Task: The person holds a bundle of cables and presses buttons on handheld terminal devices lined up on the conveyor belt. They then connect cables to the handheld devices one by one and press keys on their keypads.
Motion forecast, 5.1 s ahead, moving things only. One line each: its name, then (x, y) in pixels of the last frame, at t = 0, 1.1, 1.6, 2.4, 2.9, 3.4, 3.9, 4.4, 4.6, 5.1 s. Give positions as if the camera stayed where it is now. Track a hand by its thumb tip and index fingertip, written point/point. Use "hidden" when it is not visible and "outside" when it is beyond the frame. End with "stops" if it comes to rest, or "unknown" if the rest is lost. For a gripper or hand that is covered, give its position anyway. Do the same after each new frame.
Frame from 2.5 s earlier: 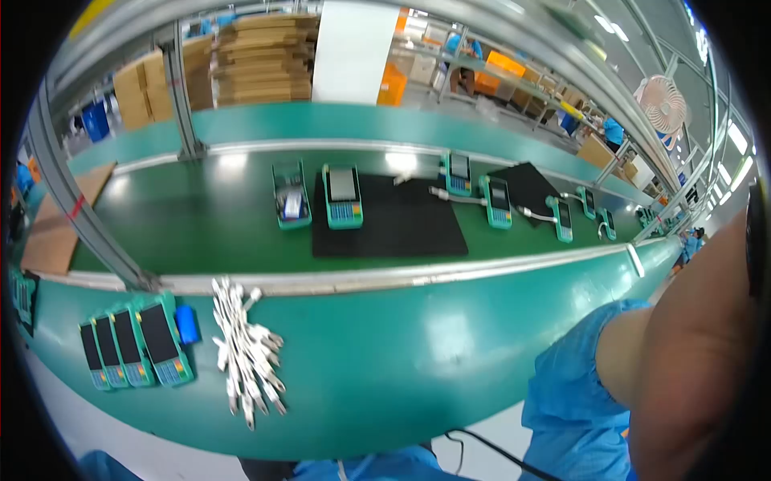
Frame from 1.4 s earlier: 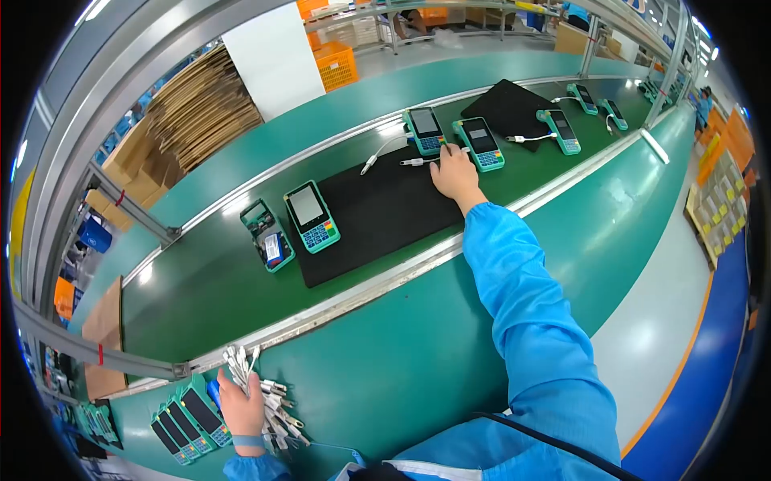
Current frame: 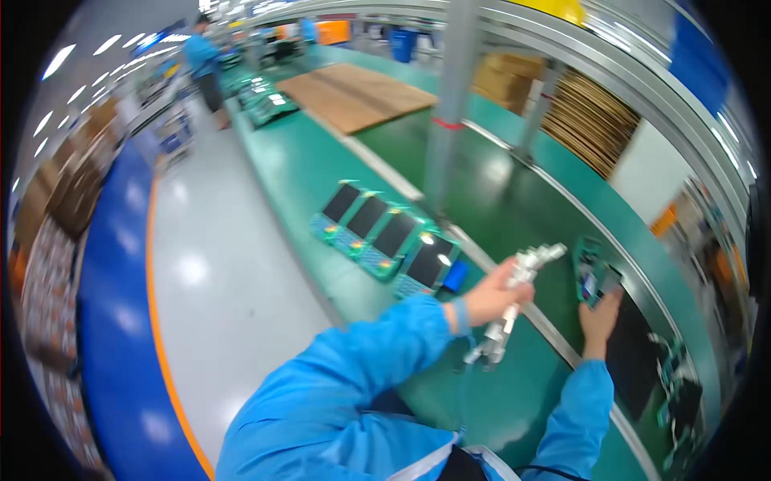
bundle of white cables: (512, 301) (506, 314) (487, 314) (472, 310) (457, 281) (488, 312) (495, 313) (485, 315) (483, 314) (493, 325)
green handheld terminal: (608, 284) (616, 297) (619, 311) (547, 331) (634, 347) (639, 369) stops
green handheld terminal: (587, 269) (587, 269) (587, 269) (587, 269) (587, 269) (600, 285) (578, 293) (553, 286) (532, 290) (524, 287)
short white cable: hidden hidden hidden hidden (593, 347) (622, 348) stops
left hand: (530, 288)/(532, 265) (525, 298)/(528, 312) (519, 294)/(524, 302) (514, 326)/(511, 325) (495, 257)/(510, 268) (514, 286)/(517, 295) (514, 288)/(516, 295) (512, 293)/(509, 293) (511, 297)/(507, 298) (506, 297)/(500, 301)
right hand: (589, 304)/(616, 287) (597, 311)/(627, 296) (601, 325)/(626, 321) (519, 351)/(569, 334) (616, 360)/(637, 356) (593, 302)/(614, 285) (588, 295)/(594, 285) (539, 308)/(570, 293) (516, 311)/(553, 293) (510, 312)/(544, 287)

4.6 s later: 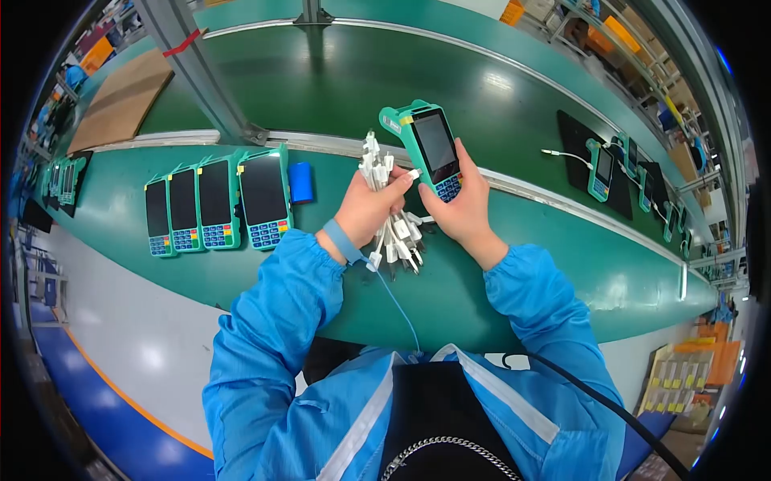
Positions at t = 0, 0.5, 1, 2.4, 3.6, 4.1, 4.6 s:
bundle of white cables: (388, 204) (389, 219) (374, 193) (361, 199) hidden hidden hidden
green handheld terminal: (600, 171) (600, 171) (600, 171) (608, 180) (620, 192) stops
green handheld terminal: (429, 150) (421, 152) (482, 96) (539, 117) stops
short white cable: (566, 155) (566, 155) (566, 155) (583, 168) (595, 178) stops
short white cable: hidden hidden (454, 137) (498, 103) stops
left hand: (408, 177)/(404, 178) (403, 181)/(397, 188) (381, 151)/(389, 156) (366, 166)/(380, 159) unknown
right hand: (426, 189)/(458, 140) (418, 192)/(443, 140) (483, 121)/(501, 95) (601, 204)/(615, 201) unknown

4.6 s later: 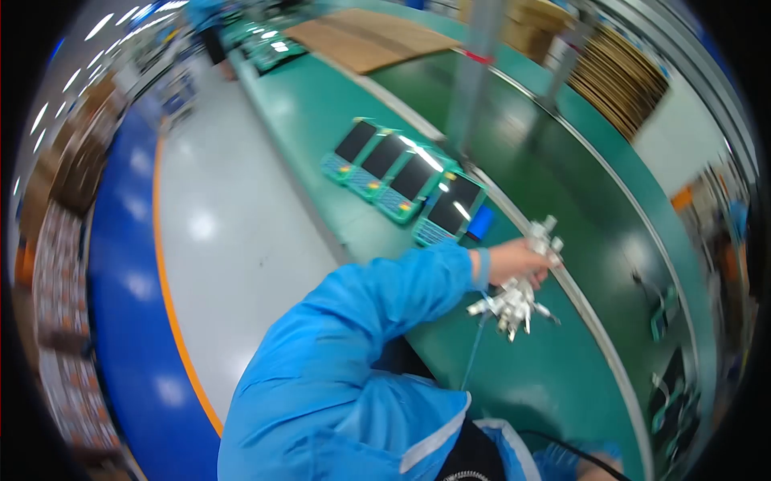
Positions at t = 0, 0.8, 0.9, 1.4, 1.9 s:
bundle of white cables: hidden (528, 282) (530, 283) (526, 276) (513, 274)

